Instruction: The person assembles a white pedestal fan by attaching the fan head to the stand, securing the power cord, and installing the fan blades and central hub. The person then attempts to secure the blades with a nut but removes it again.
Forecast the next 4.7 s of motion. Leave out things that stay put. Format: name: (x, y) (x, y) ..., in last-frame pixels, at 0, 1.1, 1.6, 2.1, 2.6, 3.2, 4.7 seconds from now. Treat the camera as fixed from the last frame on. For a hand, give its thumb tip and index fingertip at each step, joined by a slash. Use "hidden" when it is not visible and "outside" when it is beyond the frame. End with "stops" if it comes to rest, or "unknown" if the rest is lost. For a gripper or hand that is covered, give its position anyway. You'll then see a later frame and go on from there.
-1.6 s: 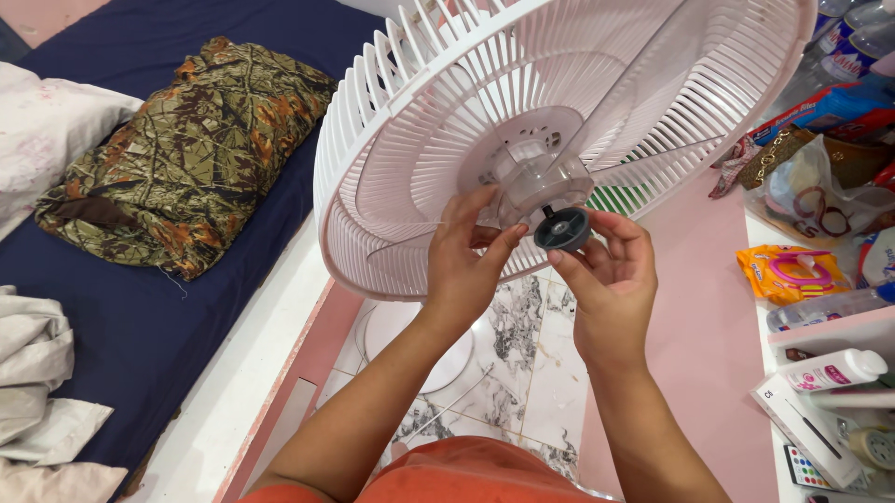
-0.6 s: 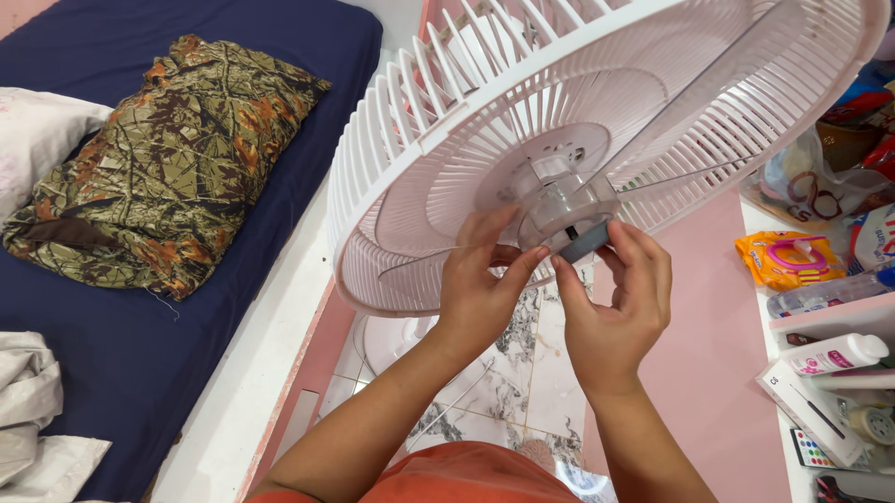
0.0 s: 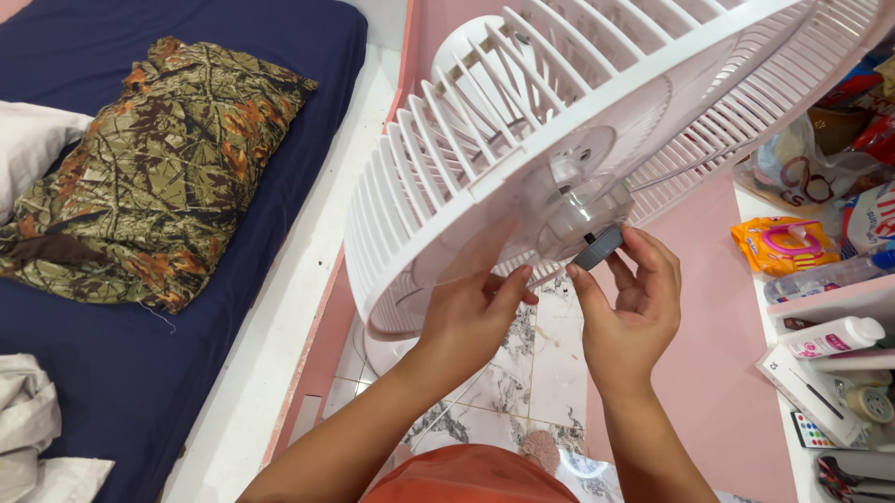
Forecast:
clear plastic fan blade assembly: (583, 217) (585, 225) (579, 240) (594, 228) (552, 218) (547, 222) (610, 234)
dark gray blade nut: (598, 249) (599, 261) (628, 278) (643, 277) (640, 275) (638, 277) (629, 279)
left hand: (524, 280)/(510, 222) (523, 273)/(497, 232) (499, 268)/(480, 241) (511, 295)/(481, 271) (471, 278)/(461, 270) (504, 303)/(488, 281) (581, 268)/(573, 233)
right hand: (573, 267)/(624, 230) (572, 278)/(627, 239) (602, 302)/(652, 255) (618, 308)/(671, 260) (617, 304)/(666, 259) (613, 305)/(665, 258) (607, 305)/(651, 257)

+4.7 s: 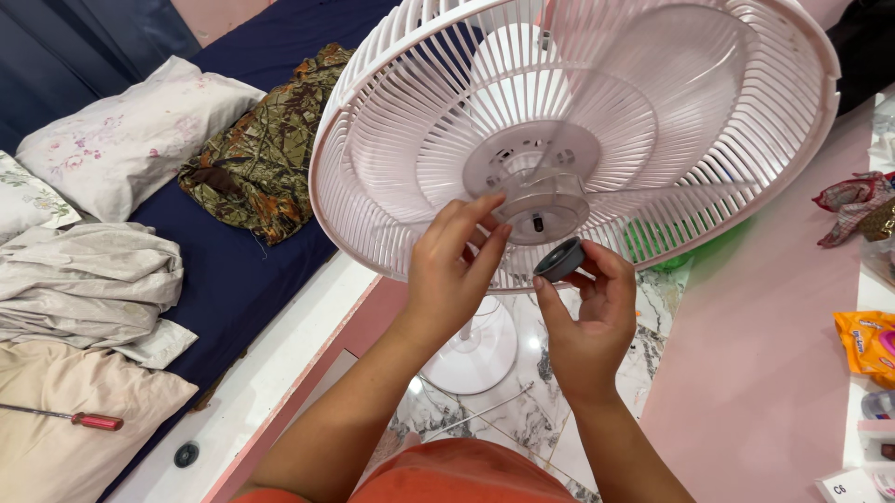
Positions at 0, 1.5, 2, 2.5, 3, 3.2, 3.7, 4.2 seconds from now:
clear plastic fan blade assembly: (538, 207) (534, 196) (528, 214) (523, 224) (526, 231) (545, 243) (632, 291) (707, 368)
dark gray blade nut: (559, 260) (558, 260) (556, 262) (559, 268) (561, 271) (576, 282) hidden hidden
left hand: (507, 232)/(502, 197) (481, 229)/(487, 185) (473, 227)/(480, 198) (473, 220)/(479, 200) (489, 264)/(494, 231) (502, 281)/(506, 242) (434, 329)/(466, 318) (577, 306)/(585, 273)
right hand: (536, 282)/(581, 243) (551, 227)/(559, 209) (543, 229)/(555, 223) (533, 236)/(551, 236) (537, 246)/(560, 242) (556, 256)/(577, 254) (627, 280)/(639, 260) (743, 360)/(726, 322)

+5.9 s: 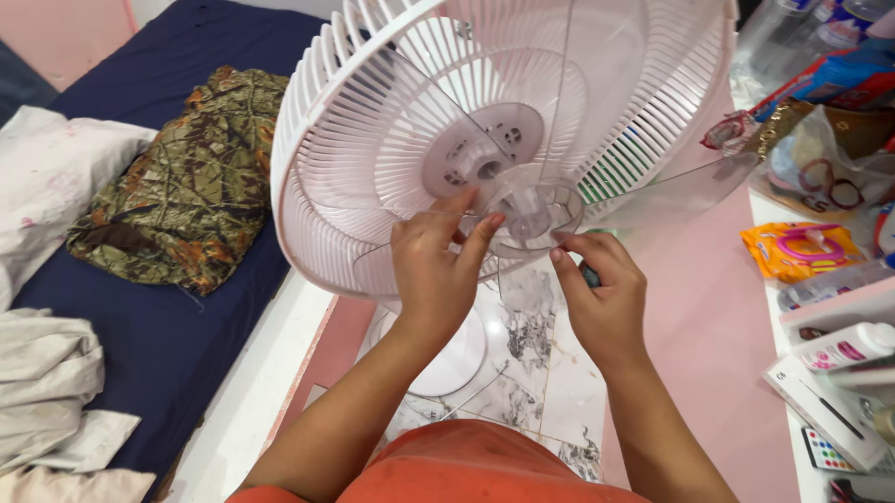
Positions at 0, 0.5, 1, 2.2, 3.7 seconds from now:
clear plastic fan blade assembly: (531, 208) (527, 208) (528, 212) (524, 195) (608, 243)
dark gray blade nut: (590, 274) (583, 250) (594, 260) (580, 233) (648, 277)
left hand: (501, 222)/(475, 193) (498, 228)/(477, 197) (493, 226)/(475, 233) (497, 226)/(471, 224) (553, 316)/(570, 261)
right hand: (557, 254)/(560, 239) (558, 227)/(558, 228) (563, 236)/(569, 244) (559, 208)/(562, 211) (627, 261)/(616, 260)

